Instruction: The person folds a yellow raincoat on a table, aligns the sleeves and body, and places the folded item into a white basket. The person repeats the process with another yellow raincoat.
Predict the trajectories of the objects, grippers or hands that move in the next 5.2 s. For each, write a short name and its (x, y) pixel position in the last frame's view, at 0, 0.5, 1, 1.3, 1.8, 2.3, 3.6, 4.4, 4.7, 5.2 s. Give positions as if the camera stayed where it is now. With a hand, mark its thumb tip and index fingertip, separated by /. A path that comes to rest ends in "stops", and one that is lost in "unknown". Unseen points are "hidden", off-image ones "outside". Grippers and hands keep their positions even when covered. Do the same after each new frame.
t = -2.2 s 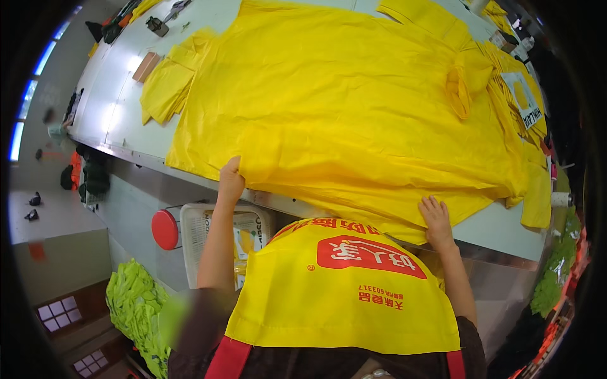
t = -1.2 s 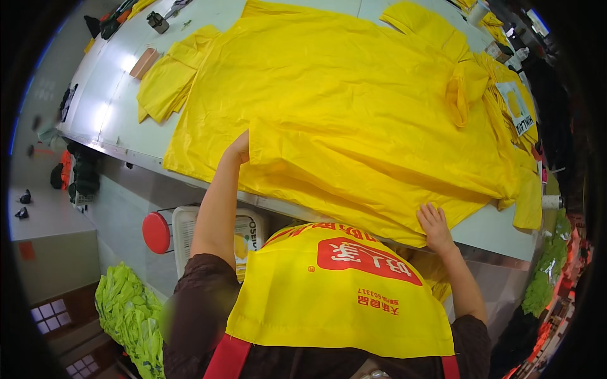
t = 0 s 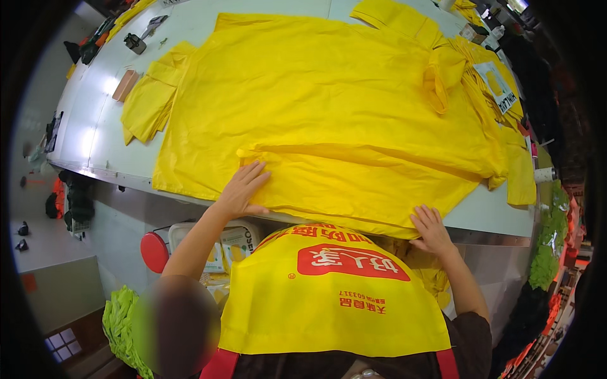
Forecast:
yellow raincoat: (327, 123) (322, 123) (317, 138) (315, 137) (344, 131) (377, 128) (390, 120) (399, 141) (420, 140) (407, 141)
left hand: (265, 207)/(265, 173) (216, 212)/(218, 195) (168, 228)/(171, 226) (158, 162)/(158, 164) (279, 148)/(271, 126) (340, 139)/(338, 112) (277, 73)/(280, 82) (303, 52)/(292, 55) (338, 59)/(326, 59) (335, 62)/(329, 62)
right hand: (413, 240)/(413, 217) (433, 225)/(425, 219) (463, 226)/(454, 222) (460, 170)/(455, 161) (420, 169)/(430, 155) (447, 113)/(453, 112) (463, 135)/(468, 124) (424, 265)/(429, 261) outside outside

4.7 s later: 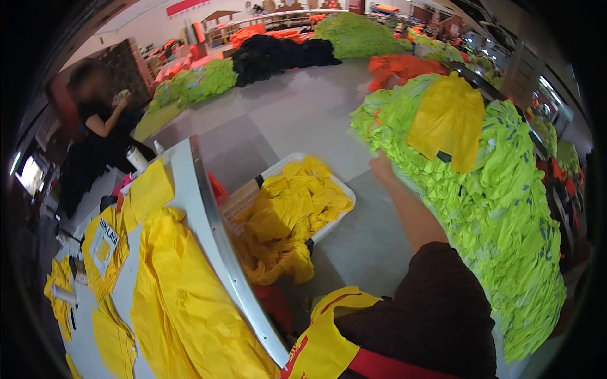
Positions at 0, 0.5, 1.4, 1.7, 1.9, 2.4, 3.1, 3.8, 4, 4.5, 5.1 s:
yellow raincoat: (185, 308) (192, 322) (192, 320) (191, 322) (196, 323) (209, 350) (184, 333) (201, 363) (199, 354) (200, 331) (215, 343)
right hand: (370, 161)/(378, 149) (441, 133)/(445, 134) (378, 166)/(384, 160) (367, 210)/(366, 206) (345, 221)/(342, 216) (199, 283)/(194, 282) (150, 240)/(149, 241) (157, 315)/(147, 315) (160, 327)/(145, 321) (163, 338)/(150, 332) (139, 332)/(138, 334)

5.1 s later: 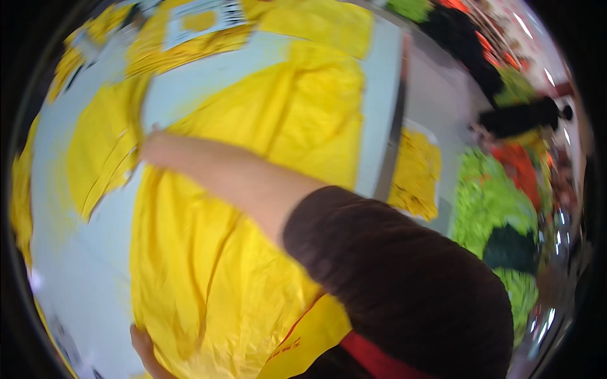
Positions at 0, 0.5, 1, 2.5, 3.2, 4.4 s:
yellow raincoat: (237, 232) (246, 305) (267, 262) (257, 362) (253, 358) (266, 364)
left hand: (141, 325)/(139, 324) outside (256, 364)/(243, 364) outside outside (283, 361)/(269, 358)
right hand: (150, 160)/(146, 160) (281, 176)/(270, 185) (289, 256)/(268, 227) (286, 350)/(265, 352) outside/(282, 375) outside

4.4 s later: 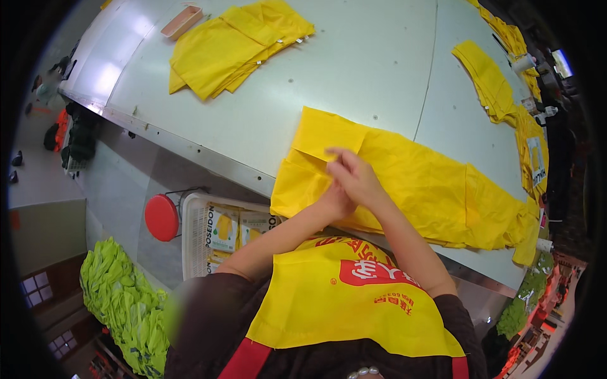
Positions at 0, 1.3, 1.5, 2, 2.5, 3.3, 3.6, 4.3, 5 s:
yellow raincoat: (398, 185) (444, 177) (451, 176) (447, 203) (433, 197) (440, 186) (429, 193) (428, 191) (477, 216)
left hand: (359, 199)/(361, 183) (394, 204)/(396, 188) (371, 175)/(374, 155) (379, 174)/(381, 154) (375, 173)/(375, 154) (414, 197)/(413, 178) (426, 170)/(422, 141) (383, 148)/(370, 123) (510, 202)/(506, 194)
right hand: (330, 172)/(325, 163) (404, 72)/(385, 48) (513, 174)/(504, 161) (487, 229)/(485, 220) (477, 235)/(481, 231) (492, 183)/(498, 183) (486, 194)/(493, 193) (466, 188)/(480, 182) (446, 184)/(442, 174)

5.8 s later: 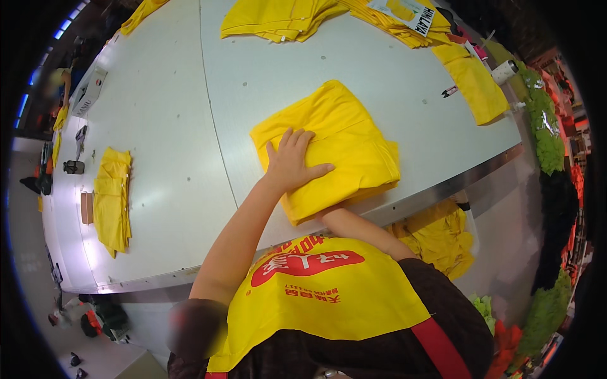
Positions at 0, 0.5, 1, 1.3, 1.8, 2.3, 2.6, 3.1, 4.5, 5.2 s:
yellow raincoat: (332, 150) (326, 154) (280, 174) (283, 185) (291, 178) (269, 182) (276, 186) (345, 155) (347, 167) (306, 180)
yellow zippered pouch: (112, 199) (112, 199) (112, 199) (112, 199) (112, 199) (112, 199) (112, 199) (116, 201) (237, 185) (225, 184)
left hand: (329, 169)/(309, 135) (329, 178)/(312, 141) (271, 207)/(263, 197) (286, 224)/(289, 211) (296, 220)/(296, 209) (291, 199)/(290, 189) (308, 204)/(306, 184) (122, 189)/(121, 188) (273, 208)/(266, 200) (316, 207)/(317, 195)
right hand: (298, 159)/(291, 153) (390, 136)/(393, 127) (327, 180)/(315, 185) (327, 175)/(326, 166) (289, 138)/(300, 143) (284, 205)/(282, 184) (297, 229)/(293, 186) (344, 151)/(343, 138) (365, 158)/(357, 140) (323, 174)/(326, 135)

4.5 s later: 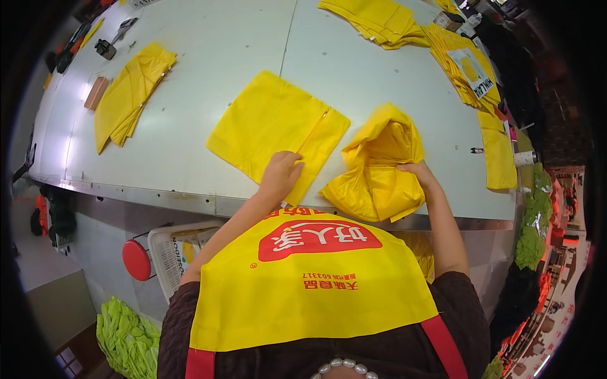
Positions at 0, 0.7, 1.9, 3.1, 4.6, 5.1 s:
yellow raincoat: (379, 166) (347, 157) (343, 166) (341, 166) (353, 157) (349, 157)
yellow zippered pouch: (277, 133) (265, 126) stops
small thread snips: (477, 150) (477, 150) (477, 150) (477, 150) (477, 154) (463, 158)
left hand: (305, 168)/(301, 158) (353, 181)/(354, 173) (328, 170)/(332, 164) (336, 172)/(334, 169) (323, 194)/(328, 187) (324, 189)/(325, 183)
right hand: (399, 165)/(396, 148) (362, 160)/(377, 130) (344, 183)/(361, 134) (346, 181)/(347, 138) (471, 159)/(472, 154) (464, 164)/(465, 163)

